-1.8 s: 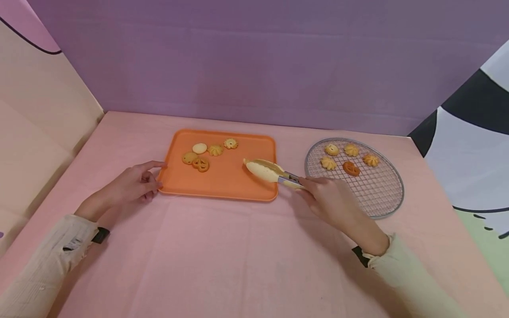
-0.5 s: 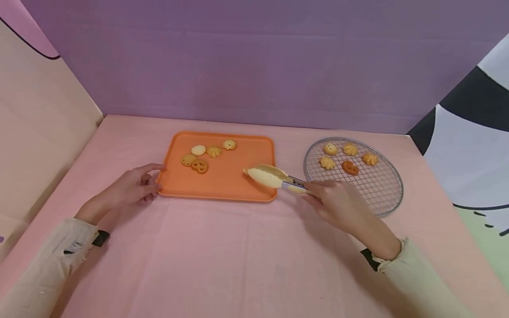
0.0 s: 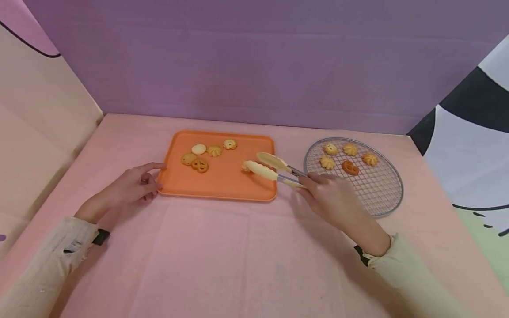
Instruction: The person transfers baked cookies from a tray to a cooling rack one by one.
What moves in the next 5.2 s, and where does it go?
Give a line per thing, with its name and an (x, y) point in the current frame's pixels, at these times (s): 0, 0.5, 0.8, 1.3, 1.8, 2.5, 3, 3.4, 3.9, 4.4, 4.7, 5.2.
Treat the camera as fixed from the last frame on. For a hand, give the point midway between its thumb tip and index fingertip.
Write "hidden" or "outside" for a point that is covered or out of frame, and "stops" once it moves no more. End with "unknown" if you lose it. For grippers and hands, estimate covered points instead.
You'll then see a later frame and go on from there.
metal tongs with cream tips: (279, 172) (276, 176) (272, 173) (282, 171) (310, 174) (354, 180) (390, 193) (398, 190) (398, 190) (399, 189) (389, 186) (365, 183)
golden swirl cookie: (247, 166) (248, 163) (248, 163) (258, 162) (284, 161) (327, 162) (362, 172) (372, 171) stops
right hand: (306, 185) (299, 185) (297, 184) (308, 186) (333, 190) (378, 195) (414, 209) (418, 205) (420, 206) (417, 203) (407, 200) (385, 197)

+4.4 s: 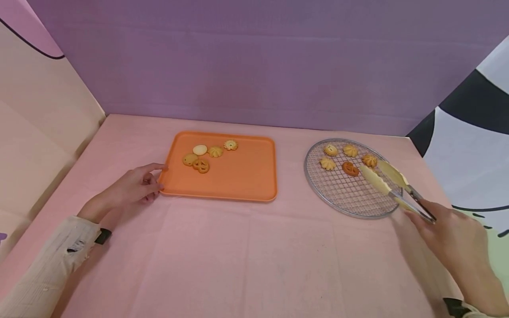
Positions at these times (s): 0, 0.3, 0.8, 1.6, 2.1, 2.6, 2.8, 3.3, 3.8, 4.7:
metal tongs with cream tips: (398, 190) (388, 187) (364, 184) (312, 180) (282, 178) (253, 176) (244, 179) (230, 178) (225, 172) (225, 170)
right hand: (416, 203) (407, 200) (384, 198) (333, 192) (306, 186) (278, 180) (270, 182) (254, 180) stops

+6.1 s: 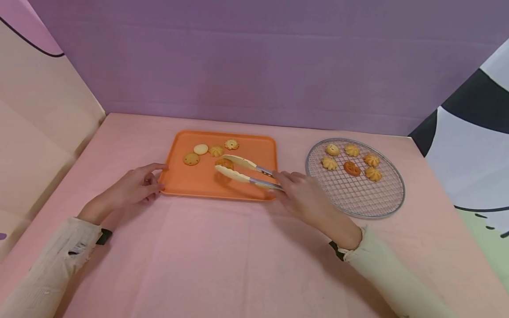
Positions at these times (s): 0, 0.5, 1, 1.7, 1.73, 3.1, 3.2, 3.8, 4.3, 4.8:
metal tongs with cream tips: (253, 174) (272, 172) (295, 171) (329, 180) (330, 181) (355, 192) (354, 192) (353, 191) (344, 189) (323, 189)
pretzel-shaped cookie: (224, 163) (243, 159) (267, 156) (301, 161) (302, 162) (326, 173) stops
right hand: (280, 183) (298, 182) (319, 181) (354, 195) (355, 196) (377, 205) (376, 206) (375, 204) (366, 202) (348, 199)

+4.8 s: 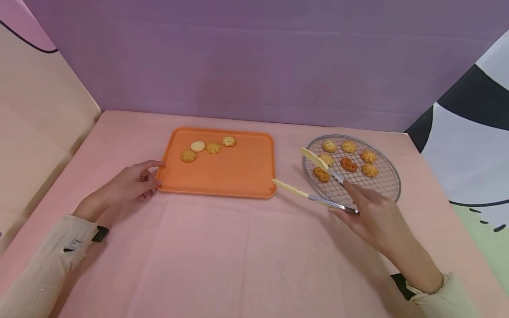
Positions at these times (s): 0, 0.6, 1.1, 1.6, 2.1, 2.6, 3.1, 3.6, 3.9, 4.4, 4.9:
metal tongs with cream tips: (320, 185) (296, 177) (277, 168) (267, 160) (259, 153) (255, 148) (252, 147) (251, 148) (253, 148) (257, 153) (267, 156)
pale speckled flower cookie: (229, 140) (229, 140) (229, 140) (229, 140) (229, 140) (229, 140) (229, 140) (227, 141) (228, 141) (232, 144) (240, 147)
right hand: (344, 196) (321, 186) (301, 176) (289, 169) (279, 159) (274, 156) (273, 157) (271, 155) (274, 156) (278, 159) (289, 165)

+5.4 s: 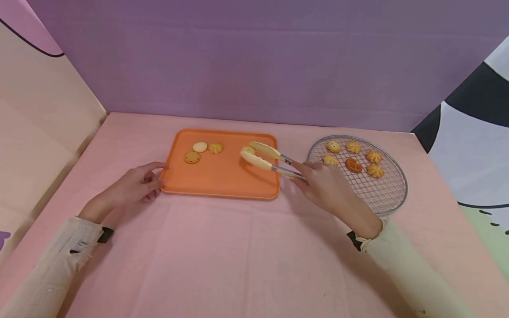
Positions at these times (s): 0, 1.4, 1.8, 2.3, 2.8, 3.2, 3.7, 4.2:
metal tongs with cream tips: (276, 163) (296, 175) (308, 179) (319, 183) (341, 185) (365, 185) (375, 189) (381, 195)
pale speckled flower cookie: (248, 151) (267, 159) (278, 161) (288, 164) (311, 164) (332, 161) (346, 167) (350, 176)
right hand: (299, 171) (322, 188) (331, 189) (343, 196) (362, 199) (387, 202) (397, 206) (400, 212)

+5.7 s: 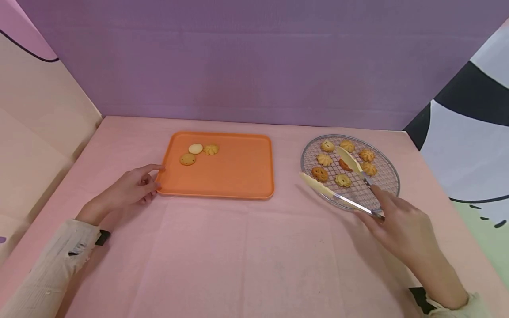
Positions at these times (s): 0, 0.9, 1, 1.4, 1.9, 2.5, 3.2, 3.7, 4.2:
metal tongs with cream tips: (350, 187) (305, 181) (301, 182) (282, 177) (260, 172) (249, 161) (239, 158) (234, 155) (231, 156)
right hand: (367, 199) (326, 191) (322, 191) (303, 185) (284, 180) (271, 166) (259, 161) (258, 165) (255, 165)

